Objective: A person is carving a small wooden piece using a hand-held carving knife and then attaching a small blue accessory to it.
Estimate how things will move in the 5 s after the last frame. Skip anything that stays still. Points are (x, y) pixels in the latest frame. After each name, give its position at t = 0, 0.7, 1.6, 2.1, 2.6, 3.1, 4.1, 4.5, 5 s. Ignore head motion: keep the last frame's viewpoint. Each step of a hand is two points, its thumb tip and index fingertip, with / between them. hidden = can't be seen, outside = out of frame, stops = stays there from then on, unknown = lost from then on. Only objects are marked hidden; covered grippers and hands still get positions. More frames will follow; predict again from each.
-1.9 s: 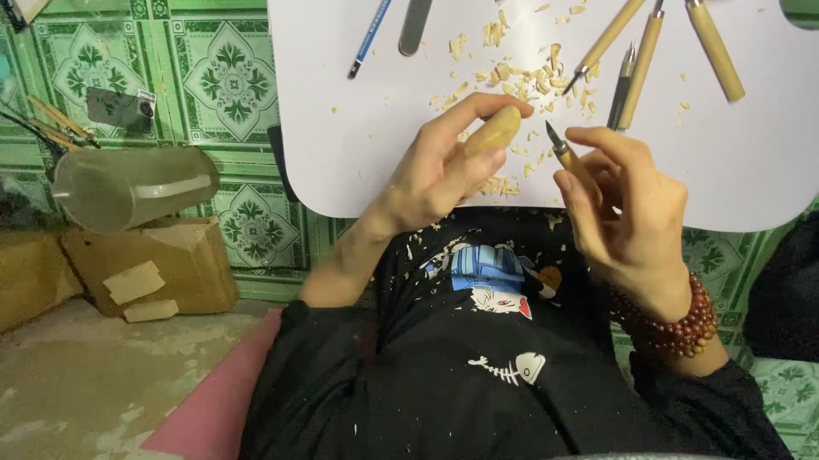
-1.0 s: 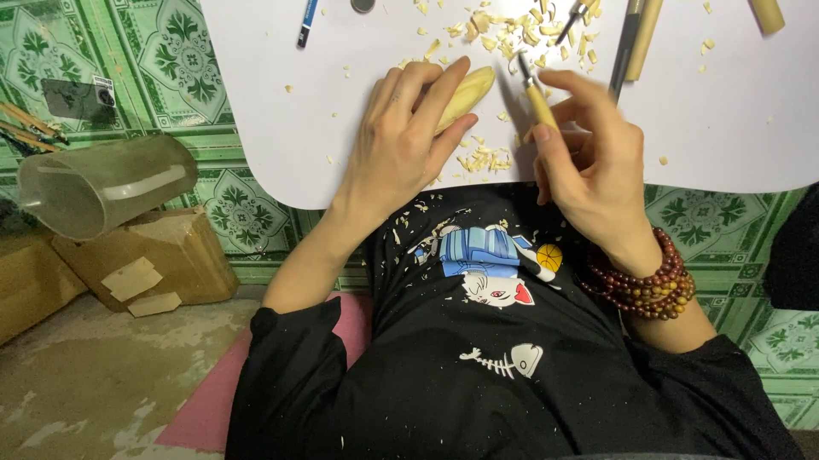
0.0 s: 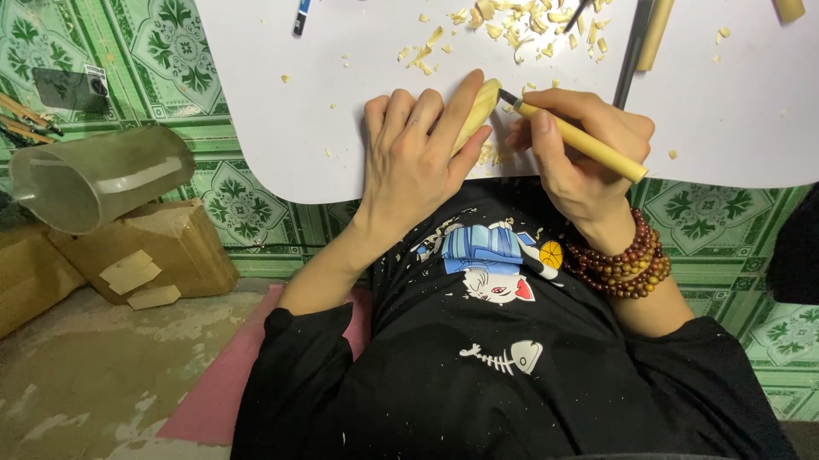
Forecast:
wooden-handled carving knife: (573, 137) (562, 149) (579, 137) (566, 154) (582, 148) (569, 155) (576, 158) (569, 160) (567, 162)
right hand: (535, 111)/(528, 98) (528, 116)/(523, 109) (520, 108)/(518, 99) (512, 117)/(513, 103) (524, 118)/(521, 112) (517, 120)/(515, 108) (521, 133)/(527, 112) (513, 137)/(522, 118) (512, 139)/(524, 124)

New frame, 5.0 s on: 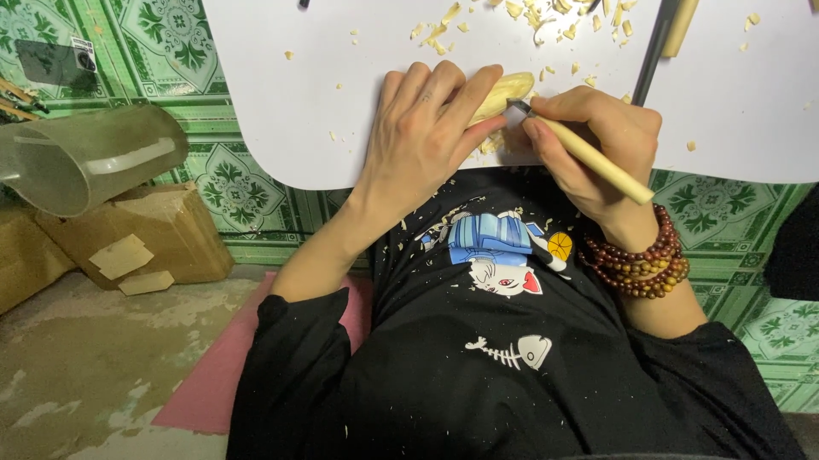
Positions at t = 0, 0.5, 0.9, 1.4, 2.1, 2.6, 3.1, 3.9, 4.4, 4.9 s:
wooden-handled carving knife: (582, 151) (581, 147) (587, 146) (591, 143) (591, 142) (606, 134) (597, 143) (611, 132) (598, 143) (598, 144)
left hand: (503, 116)/(495, 66) (502, 117)/(495, 71) (502, 120)/(484, 80) (502, 122)/(486, 82) (500, 123)/(484, 86) stops
right hand: (526, 126)/(539, 110) (526, 124)/(536, 114) (526, 125)/(539, 112) (531, 124)/(540, 111) (533, 123)/(540, 113) (548, 110)/(557, 108) (535, 122)/(543, 114) (551, 110)/(558, 107) (539, 125)/(545, 117) (537, 124)/(542, 119)

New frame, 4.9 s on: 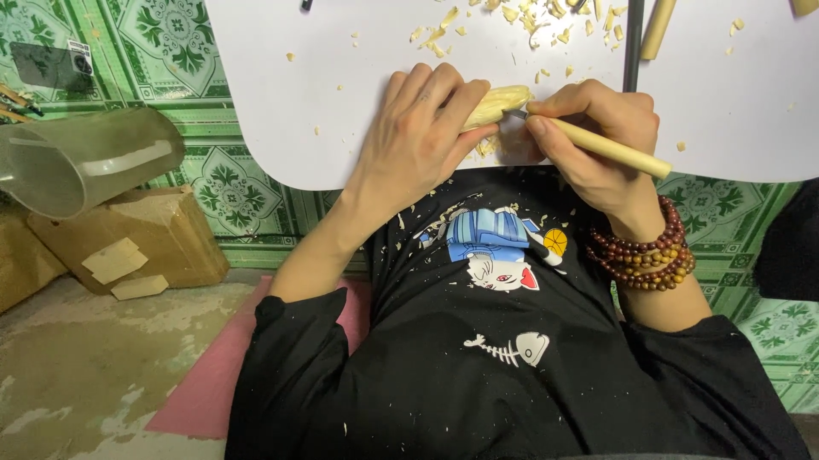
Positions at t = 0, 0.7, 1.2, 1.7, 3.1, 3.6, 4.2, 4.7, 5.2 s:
wooden-handled carving knife: (591, 142) (586, 146) (590, 142) (590, 141) (594, 141) (604, 136) (608, 137) (637, 126) (611, 132)
dark pointed metal file: (633, 43) (633, 43) (633, 43) (632, 46) (643, 46) (645, 53) (644, 53) (674, 41) (686, 50)
right hand: (531, 122)/(537, 117) (523, 123)/(536, 124) (527, 124)/(540, 122) (529, 122)/(537, 117) (530, 128)/(539, 118) (537, 123)/(548, 117) (547, 116)/(558, 114) (573, 104)/(580, 102) (547, 123)/(558, 109)

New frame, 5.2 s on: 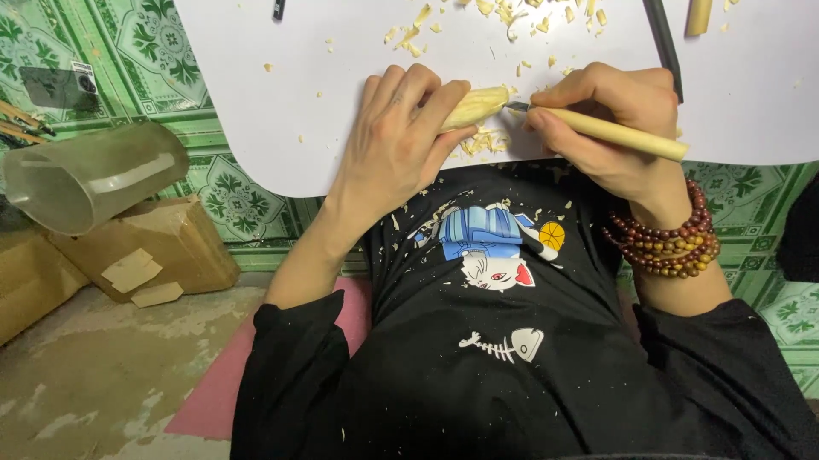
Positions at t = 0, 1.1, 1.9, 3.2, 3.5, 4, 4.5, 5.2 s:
small pale wooden piece: (473, 106) (474, 111) (476, 108) (477, 111) (473, 110) (471, 125) (496, 187) (502, 188)
wooden-handled carving knife: (596, 128) (627, 110) (597, 123) (595, 133) (567, 156) (549, 196) (588, 261) (631, 260)
left hand: (471, 125)/(465, 86) (470, 128)/(464, 94) (473, 129)/(466, 92) (474, 131)/(468, 93) (475, 132)/(464, 93) (480, 151)/(470, 104) (502, 219)/(496, 161) (507, 209)/(493, 164)
right hand: (530, 122)/(541, 107) (557, 85)/(573, 94) (529, 118)/(542, 105) (531, 127)/(546, 116) (516, 127)/(536, 126) (511, 145)/(524, 146) (546, 217)/(566, 206) (574, 210)/(596, 211)

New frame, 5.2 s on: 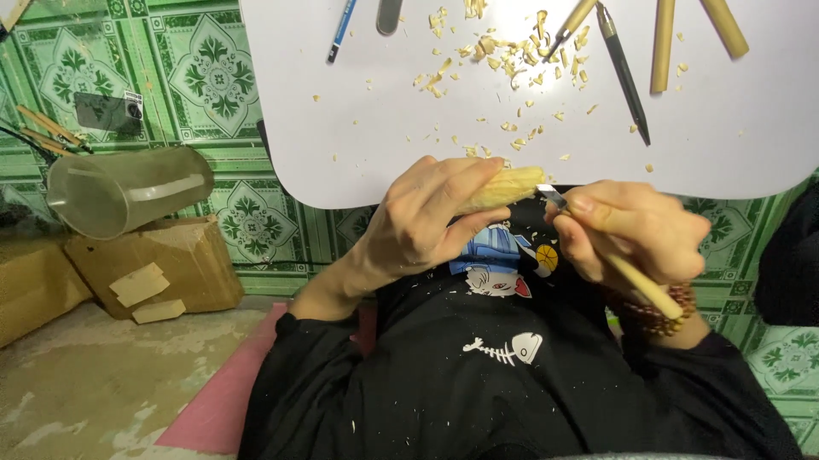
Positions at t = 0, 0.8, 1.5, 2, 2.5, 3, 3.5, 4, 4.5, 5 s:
small pale wooden piece: (502, 188) (508, 191) (472, 149) (468, 146) (470, 147) (469, 144) (468, 146) (483, 204) (508, 275) (508, 268)
wooden-handled carving knife: (610, 253) (647, 254) (582, 163) (571, 155) (570, 157) (566, 159) (533, 206) (538, 275) (567, 341) (593, 329)
left hand: (505, 209)/(495, 164) (503, 211)/(501, 165) (473, 167)/(471, 132) (469, 159)/(465, 128) (469, 161)/(467, 128) (466, 158)/(464, 128) (467, 160)/(464, 131) (491, 221)/(489, 196) (513, 291)/(511, 263) (513, 284)/(512, 256)
right hand: (562, 211)/(579, 211) (567, 226)/(593, 218) (523, 158)/(532, 158) (518, 151)/(529, 154) (517, 152)/(528, 155) (509, 156)/(523, 151) (499, 162)/(512, 170) (511, 230)/(518, 224) (542, 300)/(552, 297) (550, 293)/(560, 286)

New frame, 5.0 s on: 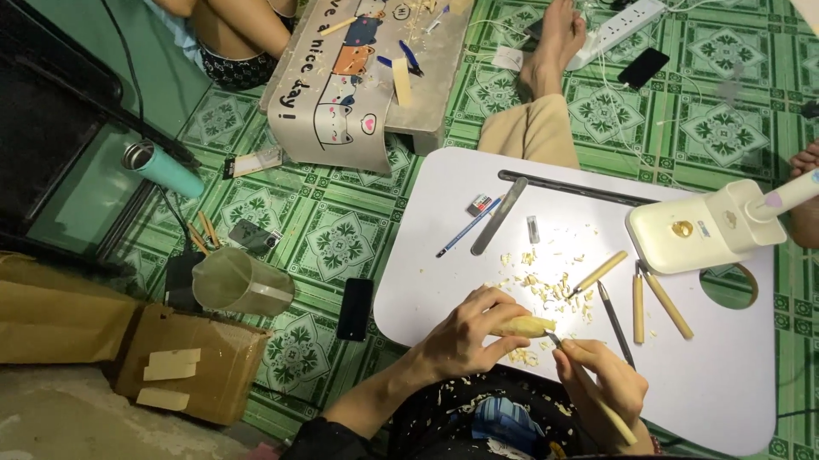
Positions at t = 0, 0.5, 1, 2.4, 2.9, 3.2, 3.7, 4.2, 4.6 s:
small pale wooden piece: (522, 327) (523, 323) (507, 254) (501, 233) (499, 229) (500, 229) (491, 236) stops
wooden-handled carving knife: (591, 391) (590, 385) (621, 312) (619, 271) (596, 289) (591, 284) (585, 285) (585, 289) (584, 295)
left hand: (526, 341)/(525, 317) (527, 340)/(533, 312) (510, 275)/(513, 239) (503, 251)/(507, 217) (502, 247)/(508, 213) (498, 252)/(507, 216) (493, 258)/(499, 224) stops
right hand: (555, 357)/(563, 350) (558, 350)/(567, 345) (572, 286)/(579, 271) (554, 256)/(567, 242) (547, 250)/(561, 247) (547, 247)/(555, 245) (539, 252)/(542, 247) (538, 257)/(540, 248) (538, 263)/(542, 256)

